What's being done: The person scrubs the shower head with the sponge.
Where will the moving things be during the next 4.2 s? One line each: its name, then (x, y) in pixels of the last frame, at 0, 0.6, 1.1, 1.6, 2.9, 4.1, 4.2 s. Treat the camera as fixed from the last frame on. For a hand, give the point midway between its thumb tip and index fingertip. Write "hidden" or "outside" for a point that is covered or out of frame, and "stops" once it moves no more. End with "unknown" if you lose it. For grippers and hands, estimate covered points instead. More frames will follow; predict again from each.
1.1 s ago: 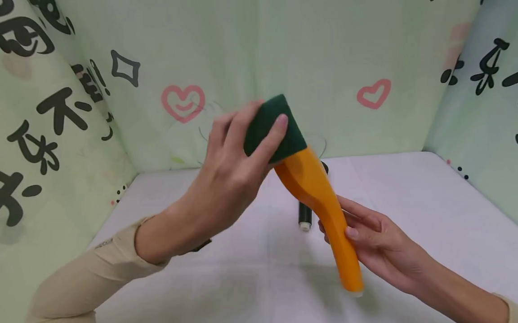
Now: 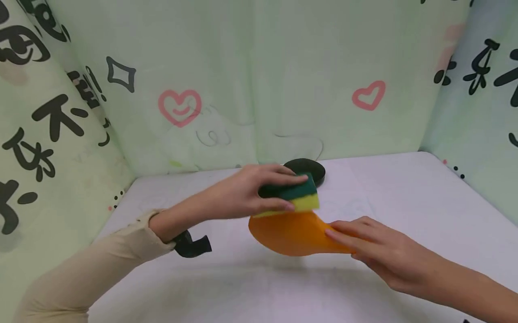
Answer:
yellow and green sponge: (291, 194) (264, 204) (280, 217) (242, 196) (296, 179) (260, 144) (252, 132)
orange shower head: (312, 236) (326, 235) (317, 238) (323, 210) (325, 176) (312, 190) (312, 193)
left hand: (306, 198) (281, 207) (291, 223) (255, 189) (303, 185) (265, 138) (261, 133)
right hand: (345, 242) (355, 245) (337, 249) (357, 222) (319, 199) (311, 224) (313, 226)

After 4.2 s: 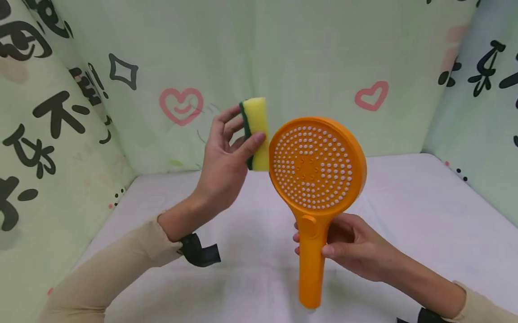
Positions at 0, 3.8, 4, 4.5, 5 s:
yellow and green sponge: (256, 131) (272, 187) (290, 243) (298, 239) (309, 231)
orange shower head: (316, 194) (316, 181) (332, 164) (343, 155) (336, 156)
left hand: (265, 132) (284, 187) (300, 223) (306, 224) (314, 214)
right hand: (317, 227) (316, 210) (327, 195) (335, 187) (332, 177)

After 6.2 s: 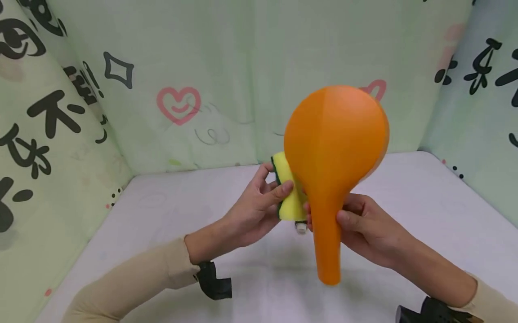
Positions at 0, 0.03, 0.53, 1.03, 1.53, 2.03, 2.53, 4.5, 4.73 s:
yellow and green sponge: (286, 182) (286, 182) (303, 180) (317, 251) (287, 197) (318, 209) (295, 172) hidden (330, 255)
orange shower head: (330, 170) (329, 171) (308, 230) (367, 149) (427, 184) (424, 142) (344, 163) (320, 155) (348, 127)
right hand: (327, 206) (327, 205) (318, 234) (355, 171) (360, 173) (368, 160) (322, 192) (333, 180) (348, 156)

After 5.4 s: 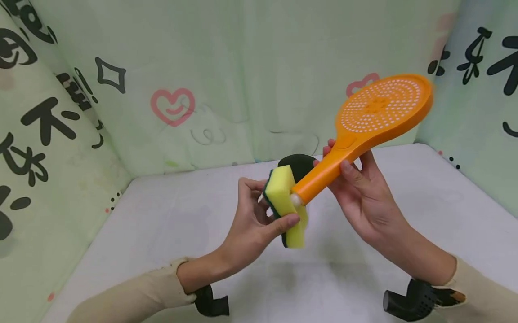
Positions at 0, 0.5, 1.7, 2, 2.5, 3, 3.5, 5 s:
yellow and green sponge: (285, 205) (292, 190) (234, 207) (221, 205) (214, 205) (211, 202) (209, 202) (224, 200)
orange shower head: (366, 127) (337, 129) (257, 181) (243, 179) (236, 181) (234, 189) (230, 191) (234, 183)
black shower head: (299, 168) (299, 168) (299, 168) (299, 168) (299, 168) (299, 168) (299, 168) (286, 180)
left hand: (289, 198) (296, 200) (244, 206) (232, 206) (224, 207) (221, 204) (218, 204) (233, 203)
right hand: (352, 143) (331, 154) (283, 183) (261, 180) (256, 180) (253, 185) (251, 193) (303, 185)

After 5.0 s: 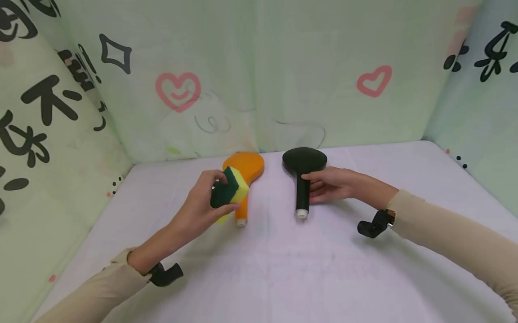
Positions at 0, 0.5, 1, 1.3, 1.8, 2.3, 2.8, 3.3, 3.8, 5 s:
yellow and green sponge: (230, 190) (232, 189) (236, 185) (260, 184) (283, 185) (289, 194) (298, 198) (298, 184) (306, 166) (314, 165)
black shower head: (303, 172) (307, 171) (343, 126) (367, 126) (419, 127) (444, 118) (429, 126) (371, 135) (376, 128) (331, 122)
left hand: (239, 194) (242, 193) (247, 189) (270, 185) (286, 178) (304, 203) (310, 207) (311, 180) (313, 173) (319, 167)
right hand: (309, 179) (313, 174) (321, 152) (322, 160) (339, 151) (341, 159) (328, 175) (324, 183) (324, 180) (317, 174)

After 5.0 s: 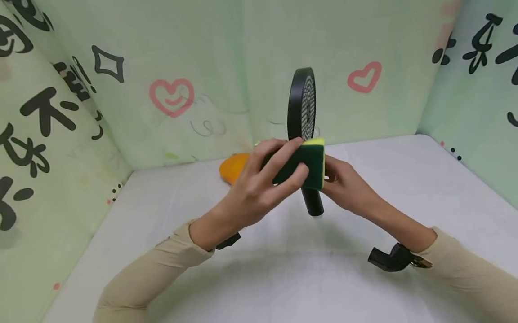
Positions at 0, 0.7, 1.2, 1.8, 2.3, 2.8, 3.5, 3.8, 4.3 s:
yellow and green sponge: (299, 164) (291, 142) (268, 125) (290, 137) (303, 167) (284, 159) (291, 176) (298, 182) (300, 189)
black shower head: (302, 126) (348, 134) (336, 172) (331, 131) (330, 130) (314, 149) (315, 126) (331, 111) (373, 83)
left hand: (305, 166) (303, 144) (278, 123) (282, 138) (301, 167) (290, 149) (299, 171) (300, 185) (302, 200)
right hand: (307, 172) (333, 180) (334, 210) (326, 174) (323, 174) (313, 190) (318, 165) (323, 155) (335, 130)

